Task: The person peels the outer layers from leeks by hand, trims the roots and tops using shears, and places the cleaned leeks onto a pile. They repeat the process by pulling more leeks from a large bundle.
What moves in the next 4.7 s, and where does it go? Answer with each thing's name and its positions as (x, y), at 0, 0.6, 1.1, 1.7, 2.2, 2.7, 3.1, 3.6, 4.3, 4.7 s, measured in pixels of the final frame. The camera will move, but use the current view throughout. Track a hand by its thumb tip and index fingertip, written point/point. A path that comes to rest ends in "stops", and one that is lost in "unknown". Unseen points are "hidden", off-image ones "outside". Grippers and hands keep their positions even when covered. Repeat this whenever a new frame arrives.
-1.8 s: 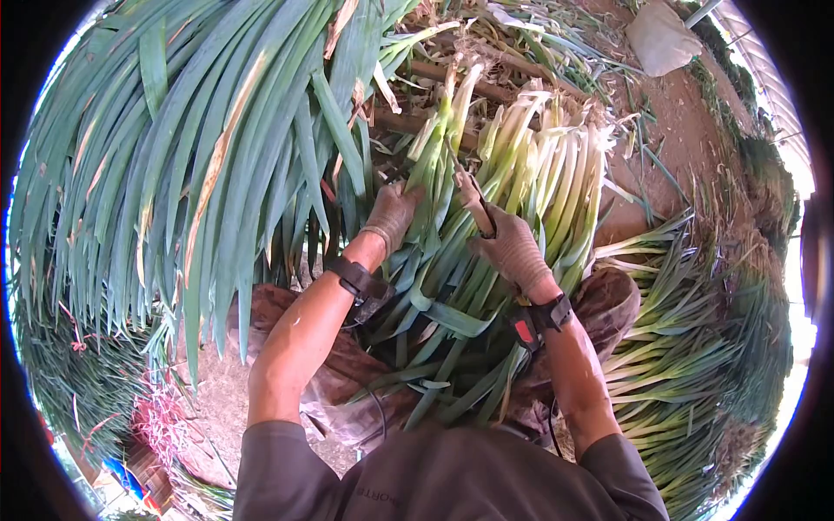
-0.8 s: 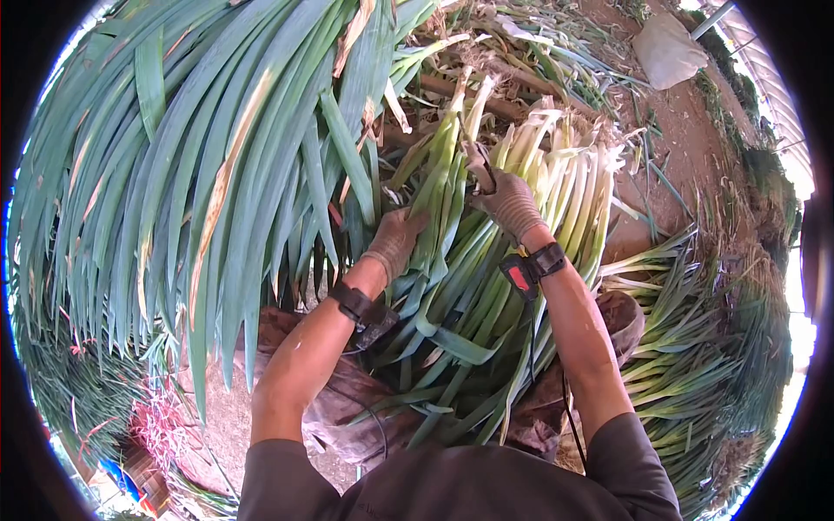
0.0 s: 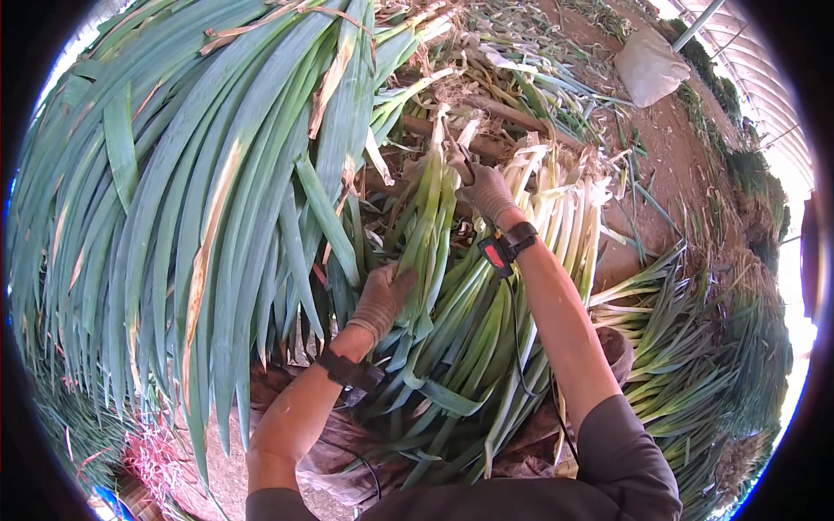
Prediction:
hand tool with wrapped handle, metal tip and hose: (459, 159) (495, 274) (497, 346) (514, 350) (513, 349) (515, 317) (518, 319) (555, 286) (557, 258) (557, 274)
small bunch of leeks: (430, 215) (437, 247) (465, 275) (433, 241) (420, 215) (411, 207) (432, 208) (493, 213) stops
left hand: (414, 271)/(419, 268) (433, 303)/(421, 299) (434, 357)/(423, 341) (439, 276)/(423, 256) (439, 247)/(421, 233) (420, 246)/(398, 217) (432, 249)/(416, 224) (484, 252)/(470, 224) (483, 255)/(468, 229) (474, 254)/(460, 226)
right hand: (459, 192)/(467, 180) (504, 328)/(508, 293) (509, 405)/(512, 362) (522, 410)/(529, 369) (523, 407)/(529, 367) (522, 375)/(532, 335) (527, 376)/(534, 337) (554, 337)/(564, 306) (560, 303)/(568, 285) (560, 318)/(567, 294)

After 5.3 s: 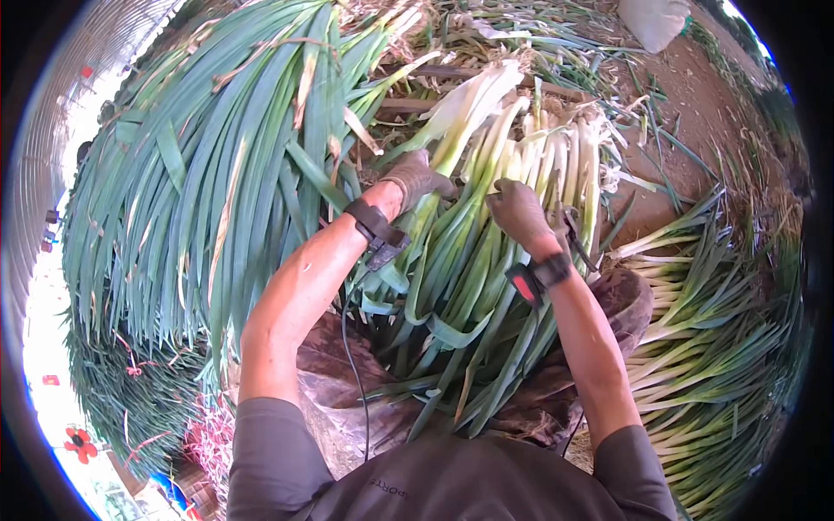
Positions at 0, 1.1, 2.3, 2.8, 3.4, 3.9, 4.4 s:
small bunch of leeks: (446, 159) (405, 163) (404, 137) (407, 145) (455, 141) (503, 105) outside
left hand: (449, 191)/(435, 167) (404, 192)/(396, 174) (406, 168)/(414, 144) (415, 172)/(408, 153) (444, 167)/(442, 159) (483, 225)/(489, 183) (388, 155)/(339, 112)
right hand: (489, 198)/(499, 193) (439, 165)/(449, 175) (421, 187)/(436, 143) (424, 208)/(432, 151) (460, 158)/(494, 134) (487, 131)/(494, 120) (679, 21)/outside

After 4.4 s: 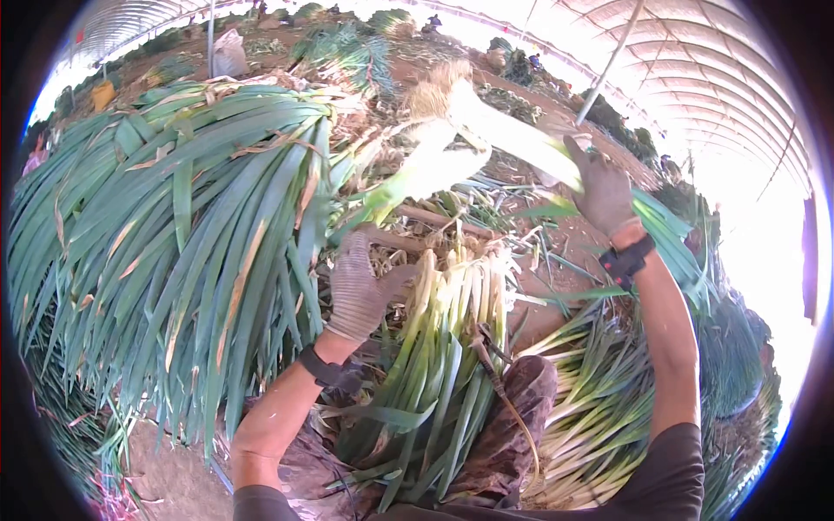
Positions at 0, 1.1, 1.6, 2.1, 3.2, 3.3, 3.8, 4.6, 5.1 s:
small bunch of leeks: (560, 163) (608, 365) (583, 389) (594, 368) (550, 384) (552, 383) (570, 378) (557, 399) (543, 297)
peeled leek skins: (417, 176) (596, 241) (537, 351) (517, 261) (521, 328) (488, 238) (471, 206) hidden hidden
left hand: (419, 268)/(382, 230) (588, 259)/(562, 236) (549, 320)/(546, 305) (474, 309)/(477, 300) (523, 285)/(515, 292) (470, 238)/(460, 233) (450, 184)/(436, 184) (339, 261)/(340, 251) (487, 366)/(488, 294)
right hand: (585, 190)/(572, 137) (600, 398)/(610, 367) (581, 423)/(585, 397) (583, 397)/(590, 378) (550, 411)/(556, 388) (551, 414)/(558, 390) (563, 400)/(571, 379) (562, 419)/(559, 389) (572, 290)/(548, 267)

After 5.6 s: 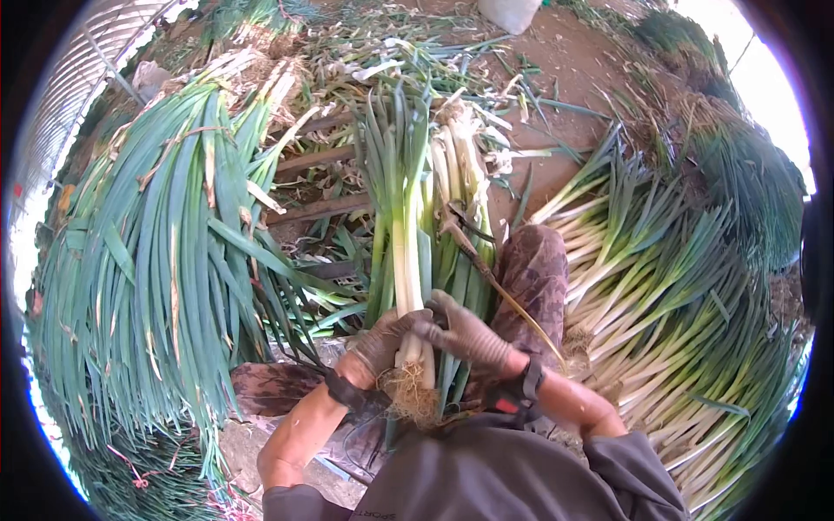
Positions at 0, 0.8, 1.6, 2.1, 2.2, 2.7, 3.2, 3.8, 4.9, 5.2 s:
small bunch of leeks: (404, 247) (549, 176) (629, 272) (622, 281) (622, 281) (613, 278) (599, 261) stops
left hand: (425, 312)/(434, 314) (491, 95)/(519, 108) (381, 212)/(381, 221) (362, 230)/(374, 244) (364, 231)/(373, 244) (360, 235)/(370, 246) (372, 233)/(379, 245) (368, 239)/(376, 248) (373, 237)/(385, 247) (389, 256)/(385, 242)
right hand: (414, 327)/(428, 299) (596, 287)/(610, 231) (600, 282)/(593, 289) (597, 297)/(616, 307) (596, 296)/(618, 307) (583, 284)/(602, 300) (566, 258)/(575, 271) (629, 317)/(652, 330) (660, 279)/(683, 288) (648, 248)/(674, 265)

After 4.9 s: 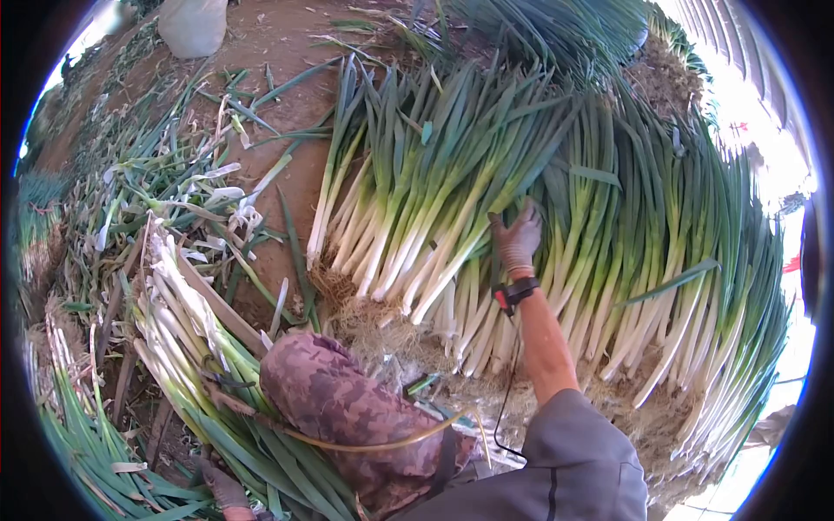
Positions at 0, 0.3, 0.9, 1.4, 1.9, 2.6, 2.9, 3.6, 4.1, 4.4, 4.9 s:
small bunch of leeks: hidden hidden hidden hidden (181, 446) (181, 452) (198, 416) (191, 453) (194, 451) (193, 474) (193, 472)
left hand: (191, 453)/(209, 440) (214, 454)/(204, 440) (213, 443)/(213, 439) (220, 441)/(213, 425) (195, 475)/(203, 460) (209, 481)/(205, 477) (216, 449)/(208, 444) (215, 483)/(203, 476) (238, 497)/(204, 470) (129, 447)/(101, 410) unknown
right hand: (490, 214)/(529, 199) (452, 180)/(501, 170) (447, 176)/(489, 161) (412, 285)/(424, 272) (221, 472)/(220, 457) (141, 449)/(145, 448) (195, 435)/(201, 430) (177, 469)/(173, 455) (187, 480)/(178, 462) outside/(192, 502) (214, 511)/(219, 505)

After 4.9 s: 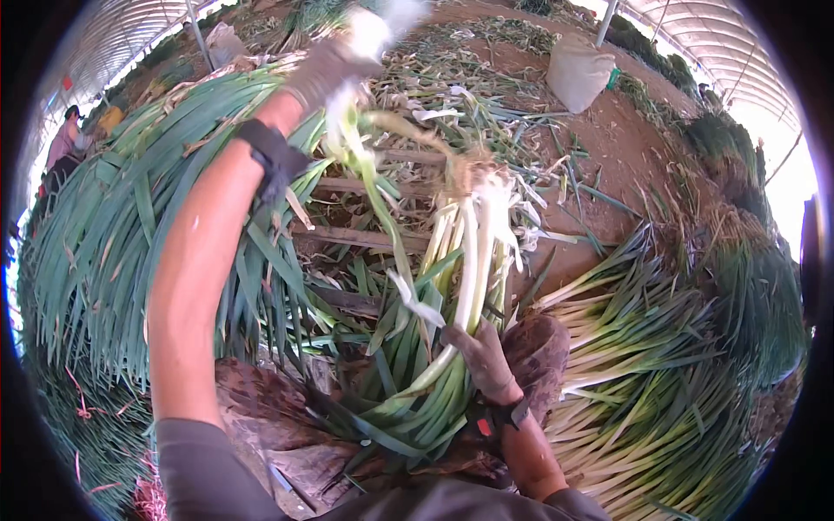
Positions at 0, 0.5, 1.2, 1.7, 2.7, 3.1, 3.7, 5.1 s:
small bunch of leeks: (469, 300) (443, 307) (491, 318) (487, 308) (480, 299) (463, 308) (502, 308) (580, 242)
peeled leek skins: (354, 85) (399, 221) (377, 252) hidden hidden hidden hidden hidden
left hand: (385, 75)/(379, 66) (440, 179)/(450, 175) (383, 230)/(385, 219) (506, 173)/(512, 165) (483, 182)/(472, 130) (459, 128)/(456, 126) (435, 289)/(426, 287) (550, 265)/(551, 235)
right hand: (450, 329)/(446, 331) (422, 340)/(427, 330) (466, 347)/(468, 339) (462, 344)/(463, 321) (464, 321)/(463, 310) (447, 337)/(447, 328) (489, 317)/(486, 302) (689, 222)/(687, 203)

